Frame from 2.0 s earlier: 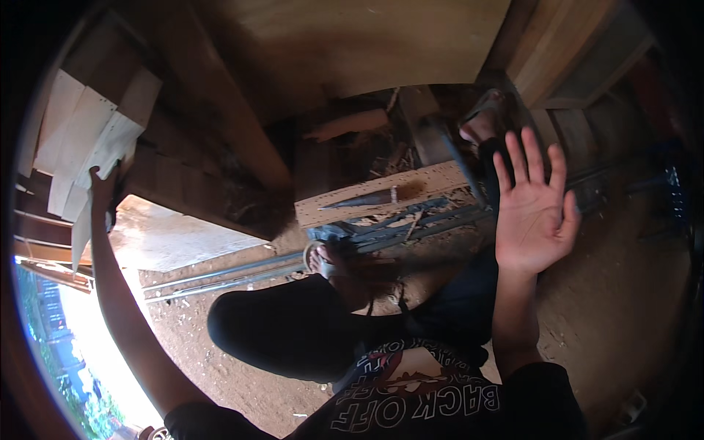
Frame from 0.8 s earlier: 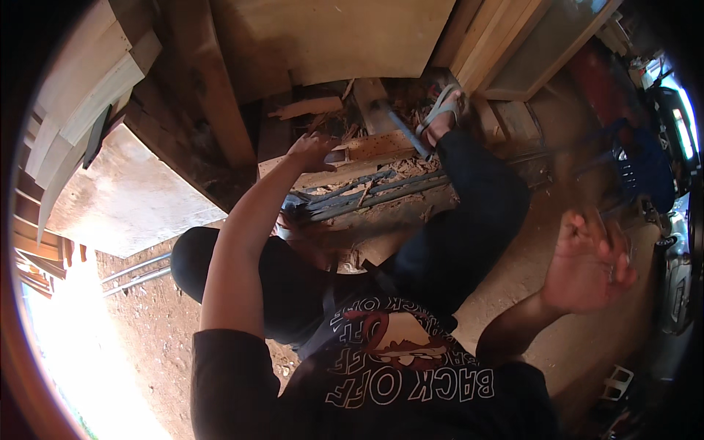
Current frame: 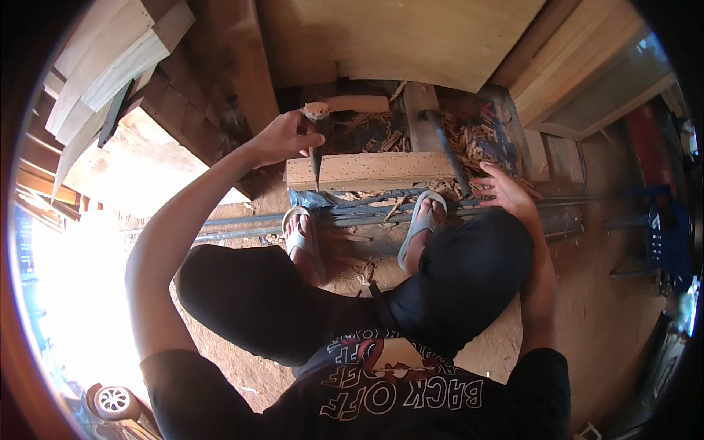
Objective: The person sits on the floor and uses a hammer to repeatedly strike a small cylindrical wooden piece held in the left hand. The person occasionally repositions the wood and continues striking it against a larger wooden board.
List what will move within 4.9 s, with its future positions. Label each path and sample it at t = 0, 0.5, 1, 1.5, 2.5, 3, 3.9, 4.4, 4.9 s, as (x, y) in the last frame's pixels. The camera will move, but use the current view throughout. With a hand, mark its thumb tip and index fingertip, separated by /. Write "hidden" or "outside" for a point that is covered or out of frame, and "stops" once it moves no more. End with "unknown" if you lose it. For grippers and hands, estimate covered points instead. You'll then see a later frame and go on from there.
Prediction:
chisel with wooden handle: (316, 137) (296, 132) (309, 135) (304, 139) (308, 153) (311, 155) (288, 201) (285, 205) (283, 208)
claw hammer with blue handle: (449, 152) (444, 151) (443, 141) (464, 87) (443, 142) (459, 158) (468, 146) (462, 168) (461, 173)
wooden beam riddled with holes: (372, 170) (372, 170) (372, 170) (372, 170) (372, 170) (378, 191) (369, 201) stops
left hand: (321, 138)/(314, 135) (318, 136)/(310, 134) (330, 154)/(323, 151) (329, 140)/(321, 144) (330, 152)/(323, 160) (329, 156)/(327, 163) (298, 210)/(289, 205) (296, 211)/(286, 210) (295, 214)/(284, 214)
right hand: (483, 162)/(478, 167) (454, 158)/(449, 164) (443, 159)/(447, 158) (463, 105)/(462, 99) (442, 153)/(448, 156) (459, 171)/(454, 169) (468, 157)/(470, 154) (460, 177)/(462, 176) (460, 179)/(467, 177)

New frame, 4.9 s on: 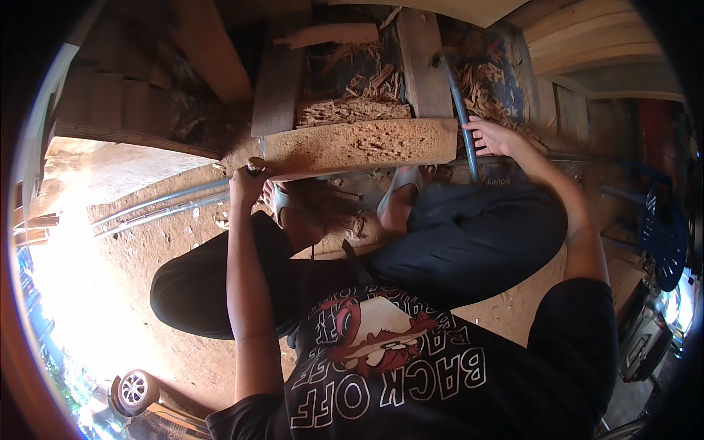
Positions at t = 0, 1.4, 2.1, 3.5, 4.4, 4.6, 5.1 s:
chisel with wooden handle: (255, 167) (246, 171) (247, 145) (344, 199) (473, 203) (466, 203) (467, 206)
wooden beam riddled with holes: (357, 146) (354, 149) (355, 136) (360, 110) stops
left hand: (270, 170)/(258, 170) (261, 176)/(255, 178) (258, 150)/(252, 146) (361, 196)/(360, 181) outside outside outside
right hand: (463, 125)/(468, 119) (454, 149)/(457, 140) (465, 132)/(459, 129) (364, 231)/(368, 183) (439, 205)/(451, 186) (449, 206)/(460, 184) (444, 209)/(454, 182)

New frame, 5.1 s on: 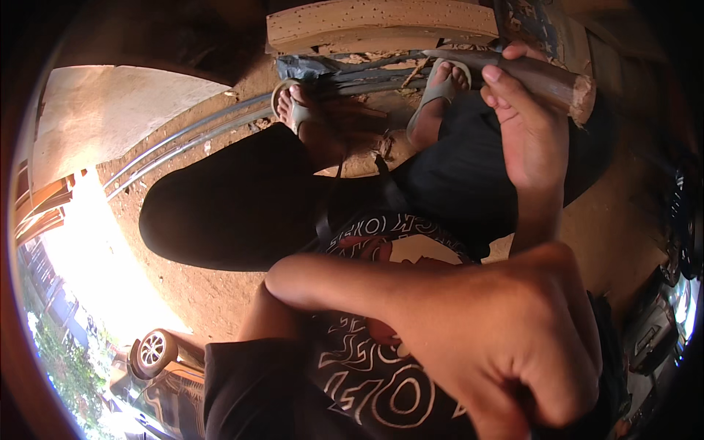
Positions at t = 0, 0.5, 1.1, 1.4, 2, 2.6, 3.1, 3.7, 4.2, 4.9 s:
chisel with wooden handle: (523, 75) (527, 83) (537, 84) (534, 91) (419, 84) (260, 15) (260, 16) (273, 16) outside (307, 1)
claw hammer with blue handle: (500, 31) (500, 31) (500, 31) (500, 31) (500, 31) (500, 31) (500, 31) (501, 29) (507, 24) outside
left hand: (504, 437)/(523, 410) outside/(505, 408) outside/(519, 396) (461, 421)/(508, 366) (454, 112)/(441, 56) outside/(253, 1) outside/(265, 5) outside/(281, 5) outside outside
right hand: (497, 74)/(502, 51) (495, 75)/(507, 59) (512, 73)/(520, 64) (506, 85)/(516, 69) (417, 107)/(420, 71) (541, 88)/(543, 82) (458, 117)/(462, 105) (491, 75)/(505, 67) (507, 51)/(509, 51) outside/(540, 6)

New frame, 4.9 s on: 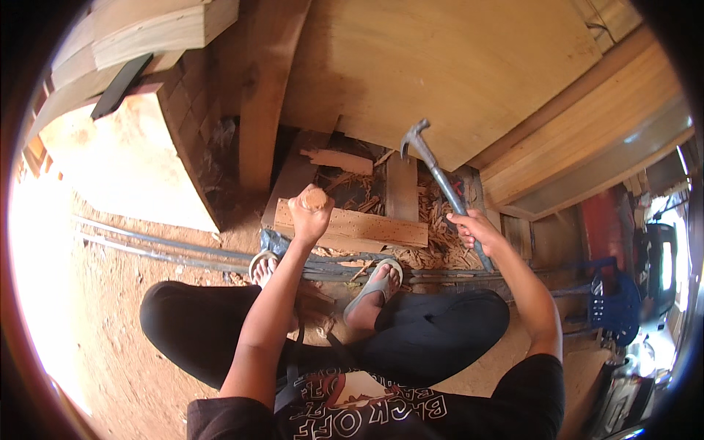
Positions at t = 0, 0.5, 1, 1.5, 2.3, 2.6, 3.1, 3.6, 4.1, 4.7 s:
chisel with wooden handle: (313, 201) (303, 199) (306, 198) (291, 191) (296, 193) (291, 195) (311, 207) (310, 201) (307, 197) (297, 189)
claw hammer with blue handle: (447, 189) (410, 196) (446, 213) (450, 218) (434, 224) (432, 223) (433, 223) (429, 220) (429, 221) (413, 215)
left hand: (328, 197)/(320, 203) (318, 195)/(311, 201) (324, 195)/(316, 199) (303, 188)/(302, 193) (307, 192)/(305, 197) (303, 192)/(303, 197) (324, 203)/(314, 199) (329, 197)/(316, 198) (326, 196)/(315, 193) (316, 190)/(307, 184)
right hand: (450, 216)/(459, 221) (424, 227)/(429, 232) (455, 236)/(456, 229) (447, 235)/(448, 234) (436, 234)/(434, 232) (437, 240)/(434, 234) (431, 245)/(431, 237) (431, 243)/(428, 236) (428, 237)/(427, 233) (412, 229)/(410, 227)

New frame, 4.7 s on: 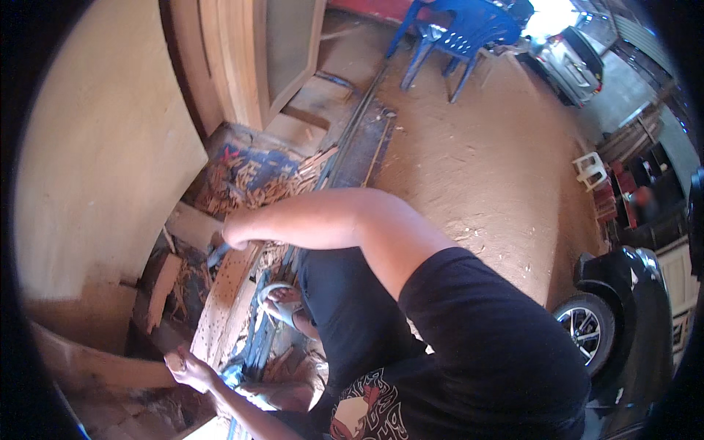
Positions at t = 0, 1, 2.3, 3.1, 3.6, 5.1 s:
chisel with wooden handle: (176, 362) (196, 368) (182, 372) (182, 371) (183, 371) (174, 399)
claw hammer with blue handle: (220, 252) (186, 249) (168, 322) (194, 333) (194, 331) (175, 277)
left hand: (178, 346)/(174, 348) (191, 352)/(192, 360) (180, 359)/(183, 363) (181, 354)/(184, 360) (180, 355)/(180, 357) (162, 382)/(169, 389)
right hand: (243, 241)/(242, 240) (225, 256)/(231, 239) (222, 317)/(235, 298) (238, 315)/(247, 298) (239, 312)/(247, 300) (224, 270)/(236, 254)

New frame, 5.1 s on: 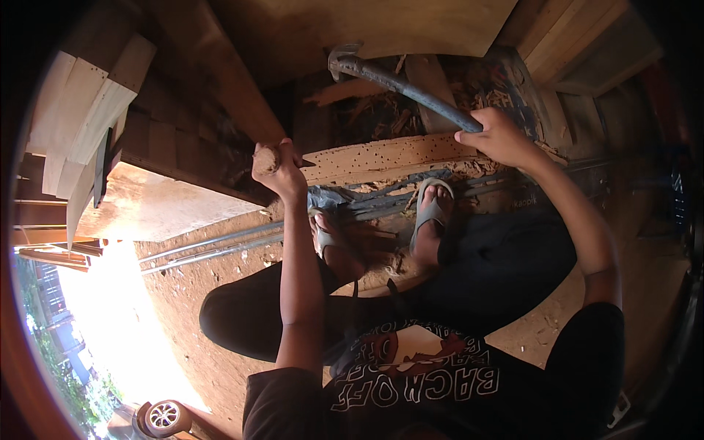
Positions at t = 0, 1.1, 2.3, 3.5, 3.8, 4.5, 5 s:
chisel with wooden handle: (277, 161) (291, 161) (295, 162) (292, 164) (297, 158) (295, 160) (294, 151)
claw hammer with blue handle: (412, 92) (378, 123) (368, 129) (367, 155) (355, 88) (362, 161) (420, 101)
left hand: (285, 139)/(286, 149) (303, 146)/(301, 152) (305, 146)/(305, 151) (308, 145)/(309, 149) (309, 148)/(309, 152) (304, 143)/(306, 148) (306, 135)/(299, 142)
right hand: (459, 136)/(481, 139) (449, 165)/(458, 161) (439, 167)/(445, 162) (435, 182)/(438, 176) (439, 177)/(437, 173) (428, 188)/(430, 186) (447, 144)/(455, 145)

